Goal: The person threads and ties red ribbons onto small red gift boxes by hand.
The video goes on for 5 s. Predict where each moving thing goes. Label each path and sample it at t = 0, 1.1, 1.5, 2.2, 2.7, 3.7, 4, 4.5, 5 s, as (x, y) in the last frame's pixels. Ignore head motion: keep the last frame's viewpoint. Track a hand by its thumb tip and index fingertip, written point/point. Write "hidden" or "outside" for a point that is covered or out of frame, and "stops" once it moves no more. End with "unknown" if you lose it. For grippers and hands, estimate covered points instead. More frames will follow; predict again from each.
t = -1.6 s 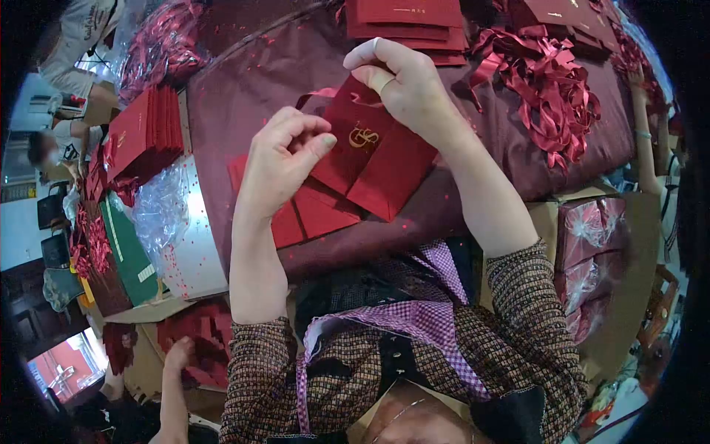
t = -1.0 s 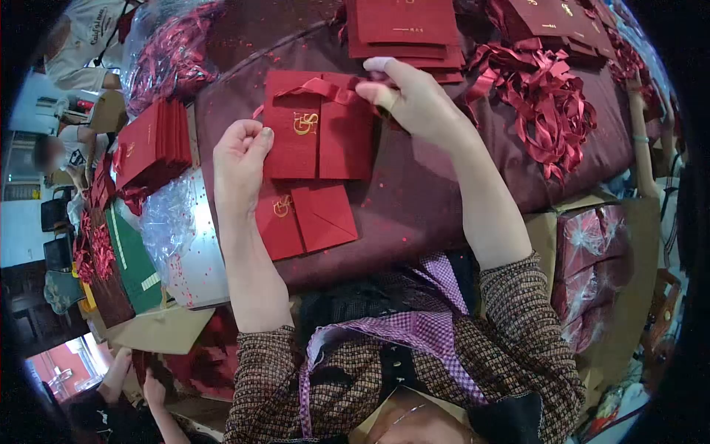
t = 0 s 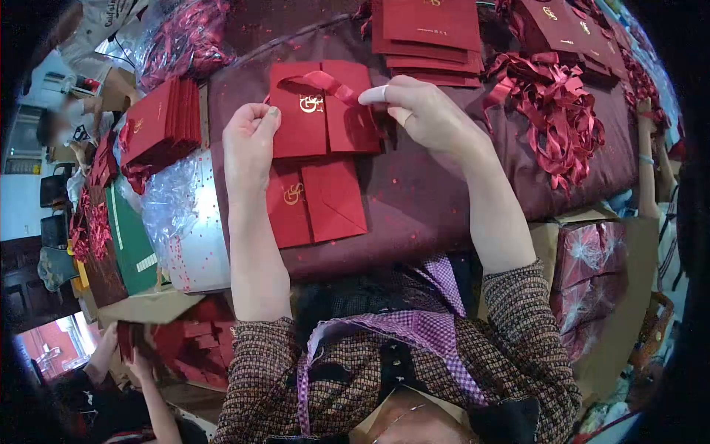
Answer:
red paper gift bag with gold logo: (324, 110) (342, 109) (343, 103) (348, 106) (349, 107) (366, 97) (369, 100) (359, 119) (401, 194)
red satin ribbon: (331, 84) (336, 83) (338, 88) (348, 94) (351, 93) (352, 92) (358, 97) (351, 97) (377, 170)
left hand: (275, 109)/(277, 111) (298, 132)/(297, 104) (313, 138)/(311, 110) (327, 139)/(323, 118) (324, 136)/(324, 120) (334, 138)/(333, 125) (337, 140)/(342, 129) (331, 142)/(332, 130) (351, 162)/(355, 156)
right hand: (392, 109)/(367, 100) (398, 89)/(389, 75) (348, 136)/(346, 123) (351, 131)/(351, 125) (350, 135)/(352, 128) (352, 139)/(362, 137) (354, 143)/(361, 142) (358, 141)/(360, 127) (370, 160)/(372, 150)

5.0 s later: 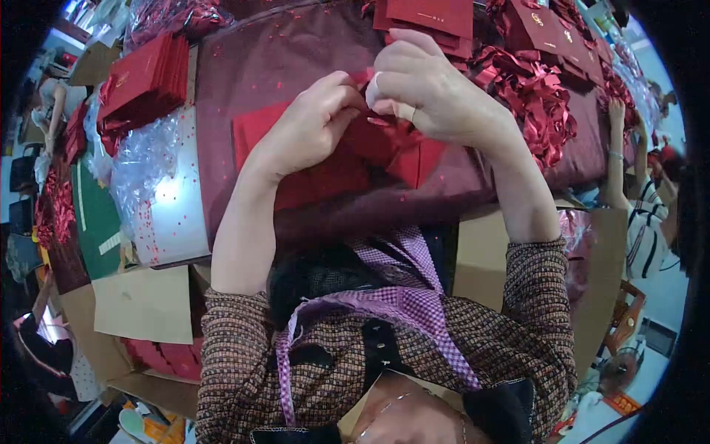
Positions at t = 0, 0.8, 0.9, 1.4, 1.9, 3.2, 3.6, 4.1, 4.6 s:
red paper gift bag with gold logo: (405, 144) (412, 206) (410, 222) (405, 158) (371, 114) (358, 118) (360, 121) (359, 121) (366, 122)
red satin ribbon: (383, 120) (378, 150) (371, 141) (369, 69) hidden hidden hidden (289, 65) hidden
red satin ribbon: hidden hidden hidden hidden hidden (448, 67) (446, 68) (444, 68) (452, 86)
left hand: (355, 113)/(360, 107) (360, 118)/(364, 117) (335, 90)/(342, 92) (340, 93)/(346, 68) (313, 76)/(315, 67) (323, 79)/(327, 71) (326, 78)/(329, 69) (327, 82)/(330, 73) (332, 82)/(334, 70)
right hand: (380, 107)/(384, 98) (403, 173)/(407, 163) (416, 195)/(420, 180) (412, 91)/(385, 77) (461, 72)/(448, 56) (354, 76)/(354, 61) (347, 76)/(356, 68) (348, 74)/(357, 70) (354, 72)/(353, 61)

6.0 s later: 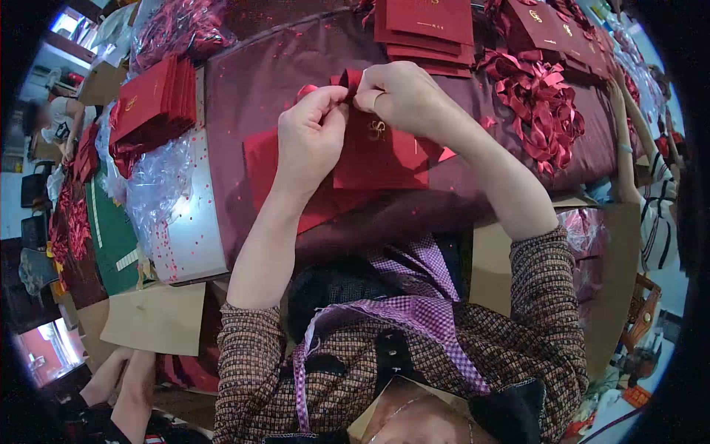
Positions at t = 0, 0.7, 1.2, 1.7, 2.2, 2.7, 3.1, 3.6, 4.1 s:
red paper gift bag with gold logo: (380, 142) (382, 138) (390, 136) (388, 140) (399, 130) (374, 120) (376, 118) (364, 108) (362, 107)
red satin ribbon: (307, 91) (320, 82) (326, 82) (338, 115) hidden hidden hidden hidden hidden
red satin ribbon: (442, 153) (439, 150) (443, 143) (352, 79) (357, 78) (391, 95) (432, 92) (366, 72) (363, 78)
left hand: (340, 106)/(344, 94) (338, 101)/(343, 94) (346, 104)/(353, 96) (276, 79)/(282, 72) (350, 118)/(345, 108) (327, 109)/(321, 107) (321, 105)/(314, 104) (322, 102)/(317, 97) (321, 109)/(327, 95)
right hand: (367, 95)/(370, 98) (369, 108)/(375, 99) (374, 98)/(378, 90) (404, 77)/(396, 69) (394, 66)/(383, 58) (443, 126)/(441, 108) (509, 133)/(480, 105) (409, 130)/(398, 113) (360, 119)/(354, 111)

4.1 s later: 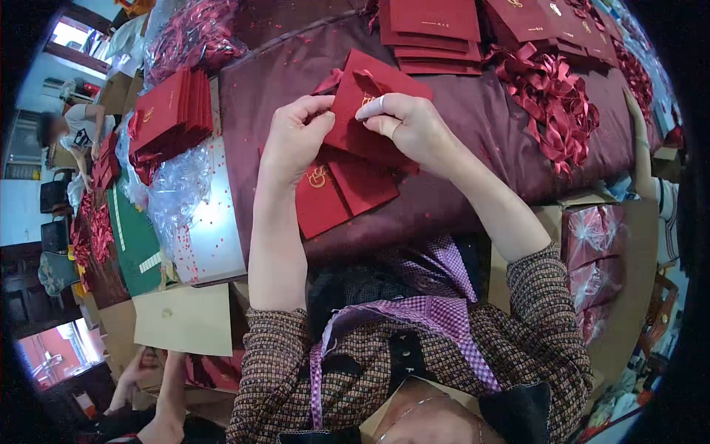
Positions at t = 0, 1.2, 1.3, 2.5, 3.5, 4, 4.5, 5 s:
red paper gift bag with gold logo: (372, 111) (398, 92) (396, 91) (418, 100) (442, 196) (453, 227) (458, 173) (429, 164)
red satin ribbon: (369, 82) (366, 76) (369, 75) (384, 79) (382, 138) (380, 173) (390, 101) (416, 92)
left hand: (331, 114)/(336, 100) (337, 114)/(341, 101) (333, 117)/(339, 108) (349, 125)/(344, 126) (378, 154)/(392, 148) (376, 154)/(376, 153) (321, 86)/(328, 78) (364, 112)/(365, 99)
right hand: (369, 124)/(363, 115) (361, 120)/(365, 119) (354, 130)/(360, 124) (392, 144)/(396, 127) (396, 161)/(403, 143) (409, 203)/(418, 192) (431, 109)/(437, 110) (413, 103)/(408, 59)

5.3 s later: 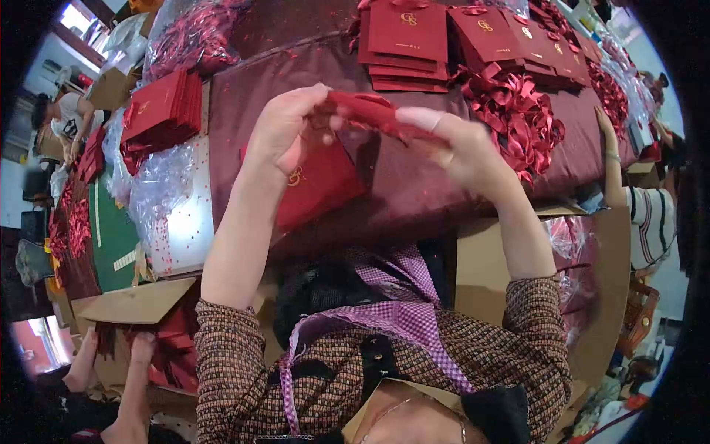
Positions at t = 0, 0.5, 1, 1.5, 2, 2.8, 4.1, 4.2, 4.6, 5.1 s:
red paper gift bag with gold logo: (383, 117) (430, 95) (409, 125) (408, 68) (405, 27) stops
red paper gift bag with gold logo: (314, 181) (314, 181) (314, 181) (314, 181) (314, 181) (314, 181) (337, 158) (334, 159) (349, 156) (355, 162)
red satin ribbon: hidden (389, 92) (377, 131) hidden hidden hidden hidden hidden hidden hidden
red satin ribbon: (366, 102) (359, 122) (371, 177) hidden hidden hidden hidden hidden hidden hidden
red satin ribbon: hidden hidden hidden hidden hidden hidden hidden hidden (459, 140) (450, 152)
left hand: (319, 91)/(329, 91) (304, 103)/(315, 102) (335, 119)/(341, 134) (310, 57)/(307, 53) (250, 97)/(239, 119) (274, 174)/(254, 173) (287, 138)/(283, 129) (291, 145)/(282, 130) (311, 140)/(308, 126) (319, 143)/(319, 127)
right hand: (421, 151)/(407, 113) (465, 101)/(452, 88) (458, 119)/(437, 107) outside (425, 39)/(423, 18) (490, 138)/(500, 127) (420, 126)/(430, 121) (421, 121)/(427, 117) (357, 138)/(359, 131) (345, 143)/(351, 135)

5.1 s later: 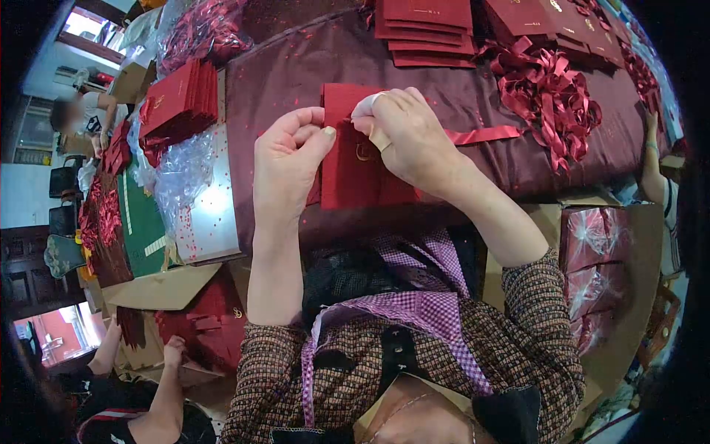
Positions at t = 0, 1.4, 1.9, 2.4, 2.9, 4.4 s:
red paper gift bag with gold logo: (366, 150) (382, 159) (380, 159) (383, 184) (395, 174) (359, 135)
red satin ribbon: (477, 135) (489, 137) (488, 135) (484, 129) (503, 130) (368, 100)
left hand: (331, 129)/(330, 111) (340, 137)/(338, 115) (341, 138)/(339, 120) (353, 130)/(356, 124) (350, 142)/(355, 129) (311, 138)/(305, 138)
right hand: (360, 127)/(366, 118) (361, 117)/(371, 118) (369, 127)/(378, 123) (377, 139)/(379, 131) (379, 147)/(386, 134) (396, 137)/(391, 85)

